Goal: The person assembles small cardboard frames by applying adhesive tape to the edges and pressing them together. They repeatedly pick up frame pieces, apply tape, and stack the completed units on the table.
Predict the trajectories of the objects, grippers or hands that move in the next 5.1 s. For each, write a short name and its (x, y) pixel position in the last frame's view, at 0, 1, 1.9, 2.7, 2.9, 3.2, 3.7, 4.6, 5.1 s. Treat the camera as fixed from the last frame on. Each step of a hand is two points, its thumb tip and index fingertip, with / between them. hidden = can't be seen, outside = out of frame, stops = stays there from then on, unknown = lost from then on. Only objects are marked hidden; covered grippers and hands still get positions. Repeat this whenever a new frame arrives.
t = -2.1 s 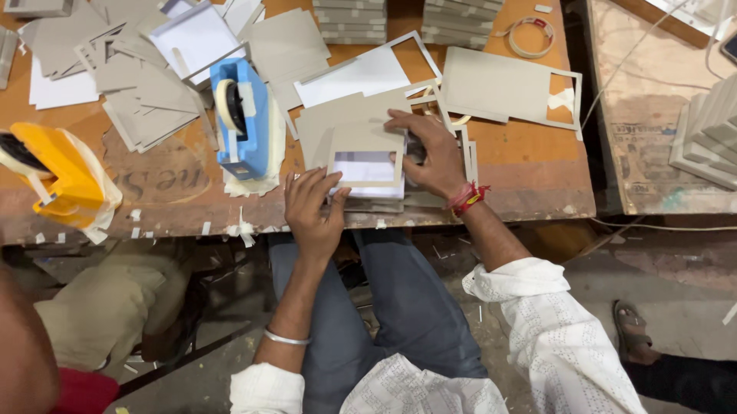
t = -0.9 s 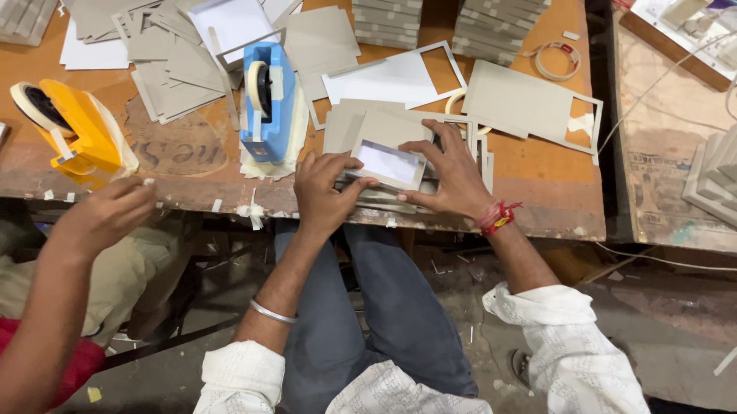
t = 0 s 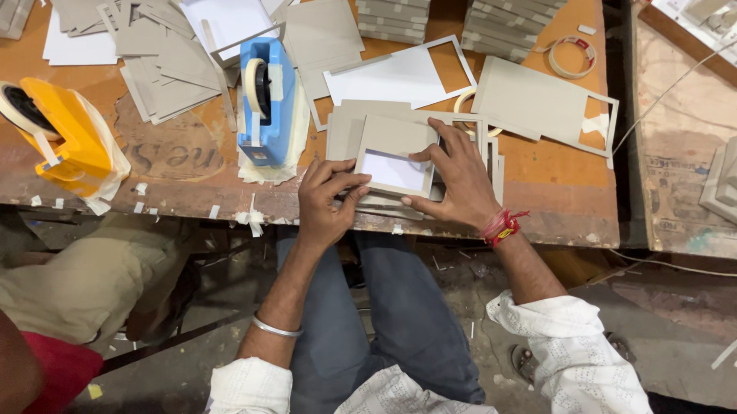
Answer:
small strip of tape: hidden hidden hidden hidden (251, 145) (196, 136) (202, 154) (307, 166) (304, 161)
left hand: (367, 189)/(366, 176) (363, 193)/(361, 176) (231, 145)/(233, 156) (243, 156)/(246, 171) (249, 165)/(251, 181) (225, 150)/(207, 154) (247, 175)/(209, 158) (350, 195)/(305, 166) (353, 194)/(305, 164)
right hand: (405, 200)/(417, 157) (400, 199)/(410, 176) (397, 203)/(407, 178) (399, 200)/(409, 177) (398, 201)/(408, 177) (397, 200)/(408, 176) (396, 203)/(407, 179) (395, 203)/(407, 182) (398, 201)/(402, 194)

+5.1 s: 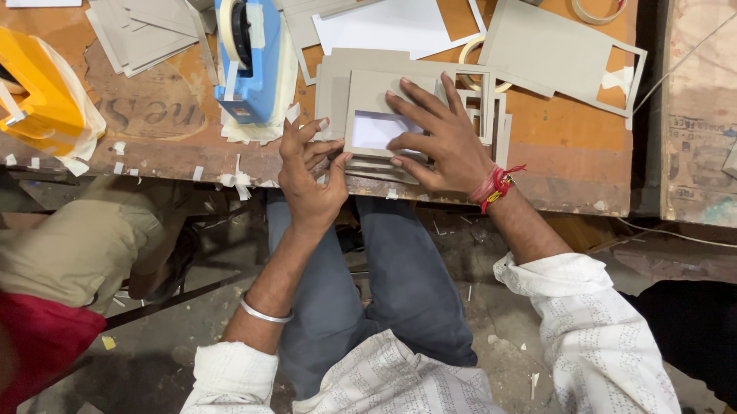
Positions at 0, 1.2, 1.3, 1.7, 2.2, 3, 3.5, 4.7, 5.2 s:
folded grey cardboard window frame: (388, 116) (390, 116) (389, 116) (389, 115) (381, 164) (380, 143) (381, 120) stops
small strip of tape: (293, 113) (330, 114) (330, 114) (320, 119) (282, 161) (275, 161) (288, 102) (335, 97) (383, 163)
left hand: (347, 152)/(292, 115) (372, 147)/(332, 119) (371, 148)/(330, 120) (371, 148)/(322, 125) (348, 184)/(291, 167) (359, 184)/(293, 164) (354, 147)/(297, 104) (361, 150)/(332, 101) (376, 161)/(377, 174)
right hand: (395, 160)/(401, 152) (393, 166)/(398, 155) (392, 164)/(399, 154) (391, 157)/(391, 141) (400, 207)/(406, 179) (373, 196)/(378, 176) (388, 191)/(408, 132) (399, 158)/(397, 111) (401, 161)/(396, 114)

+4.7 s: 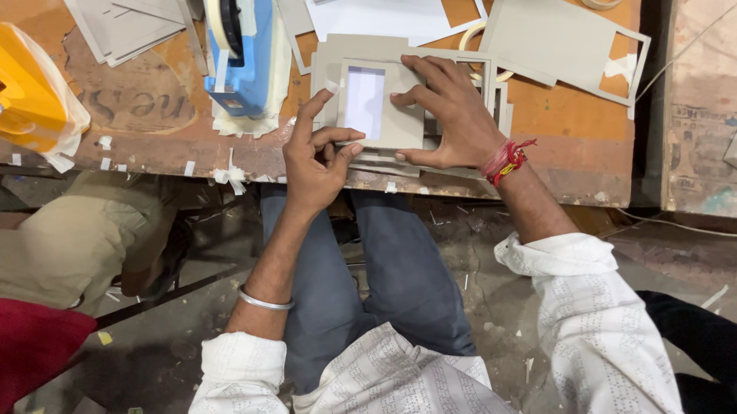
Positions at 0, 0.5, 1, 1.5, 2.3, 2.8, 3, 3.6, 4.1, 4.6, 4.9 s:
folded grey cardboard window frame: (381, 105) (381, 109) (381, 111) (385, 183) (421, 110) (402, 102) (401, 109) (395, 105) stops
small strip of tape: (334, 86) (386, 159) (387, 150) (410, 218) (385, 129) (371, 78) (401, 68) stops
small strip of tape: hidden hidden hidden hidden hidden hidden hidden hidden hidden (218, 51) (206, 107)
left hand: (361, 144)/(330, 91) (377, 157)/(379, 171) (385, 156)/(387, 178) (408, 231)/(377, 210) (378, 120)/(353, 109) (407, 155)/(379, 116) (368, 145)/(360, 119) (358, 138)/(348, 122) (350, 141)/(340, 124) (220, 65)/(225, 78) (205, 108)/(212, 127)
right hand: (401, 153)/(400, 102) (403, 155)/(398, 105) (405, 156)/(399, 107) (415, 238)/(404, 169) (378, 226)/(431, 166) (417, 194)/(446, 152) (417, 173)/(442, 126) (391, 154)/(396, 100) (389, 154)/(393, 104) stops

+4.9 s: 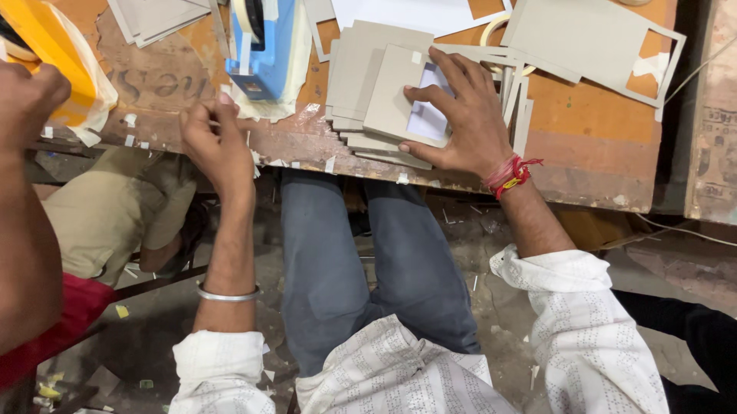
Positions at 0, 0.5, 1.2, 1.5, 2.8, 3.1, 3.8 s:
folded grey cardboard window frame: (410, 97) (410, 102) (410, 98) (413, 98) (392, 191) (406, 194) (395, 193)
small strip of tape: (416, 58) (414, 62) (412, 58) (415, 59) (407, 148) (413, 159) (412, 159)
small strip of tape: (226, 92) (175, 63) (309, 104) (308, 85) (283, 185) (279, 199) (283, 185)
small strip of tape: hidden (249, 82) (392, 149) (389, 133) hidden (387, 215) (377, 208)
left hand: (225, 93)/(232, 112) (247, 95)/(178, 63) (384, 152)/(305, 98) (386, 131)/(314, 83) (360, 214)/(291, 181) (372, 234)/(291, 184) (371, 219)/(297, 178)
right hand: (404, 145)/(411, 95) (408, 146)/(412, 97) (407, 147)/(411, 97) (408, 148)/(410, 98) (382, 249)/(393, 195) (395, 246)/(408, 189) (387, 249)/(406, 192)

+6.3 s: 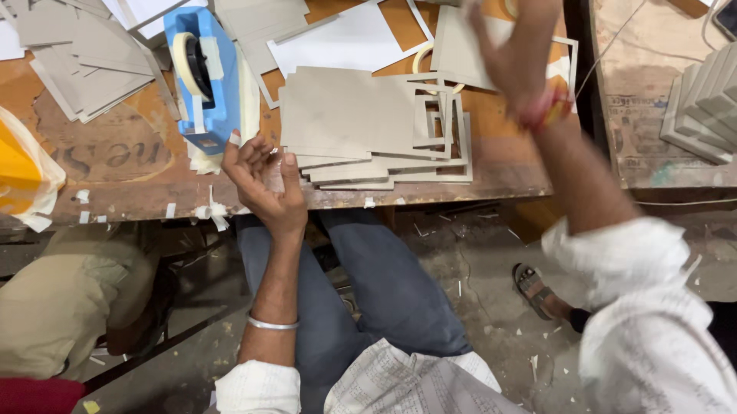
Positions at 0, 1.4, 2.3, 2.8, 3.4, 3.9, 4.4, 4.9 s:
grey die-cut cardboard blank: (366, 113) (380, 252) (392, 273) (391, 261) (383, 112) (379, 91) (375, 89) (373, 87)
small strip of tape: (235, 139) (272, 215) (332, 219) (296, 208) (299, 158) (303, 109) (294, 89) (293, 83)
left hand: (289, 155)/(238, 134) (339, 240)/(282, 208) (357, 288)/(349, 212) (342, 258)/(306, 204) (350, 182)/(321, 151) (361, 143)/(308, 111) (361, 137)/(299, 93) (361, 139)/(298, 85)
right hand: (467, 27)/(485, 5) (430, 216)/(435, 199) (429, 228)/(422, 223) (416, 229)/(413, 213) (344, 167)/(349, 143) (359, 142)/(370, 117) (360, 143)/(373, 122) (360, 142)/(372, 123)

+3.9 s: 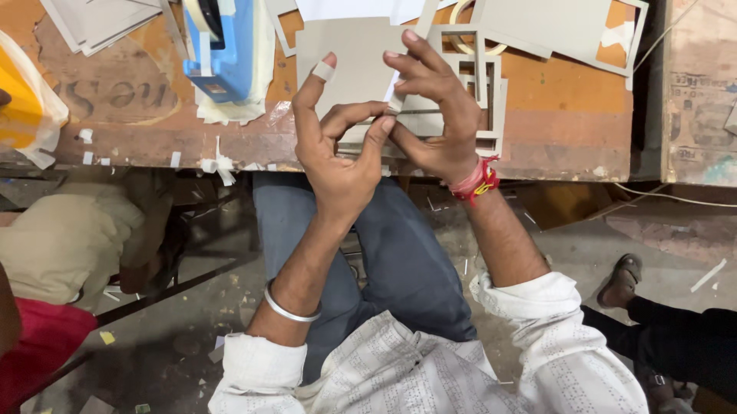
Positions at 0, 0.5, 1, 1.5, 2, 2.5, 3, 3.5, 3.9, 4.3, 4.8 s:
grey die-cut cardboard blank: (412, 55) (408, 51) (406, 49) (410, 47) (400, 45) (400, 52) (412, 57) (428, 62) (422, 45) (412, 58) (413, 57)
small strip of tape: (324, 71) (315, 46) (315, 38) (392, 108) (389, 108) (387, 109) (396, 106) hidden hidden hidden hidden
left hand: (385, 115)/(329, 74) (386, 108)/(320, 51) (387, 110)/(320, 42) (388, 116)/(390, 133) (380, 106)/(388, 126) (376, 112)/(358, 123) (401, 116)/(377, 95) (320, 106)/(318, 96) (332, 116)/(328, 110) (363, 119)/(349, 95) (394, 109)/(393, 94)
right hand: (383, 114)/(399, 86) (384, 114)/(402, 92) (385, 113)/(400, 93) (383, 113)/(401, 94) (379, 110)/(389, 94) (386, 126)/(393, 97) (391, 116)/(403, 84) (418, 126)/(444, 102) (388, 104)/(404, 101) (381, 124)/(399, 120) (390, 123)/(397, 118)

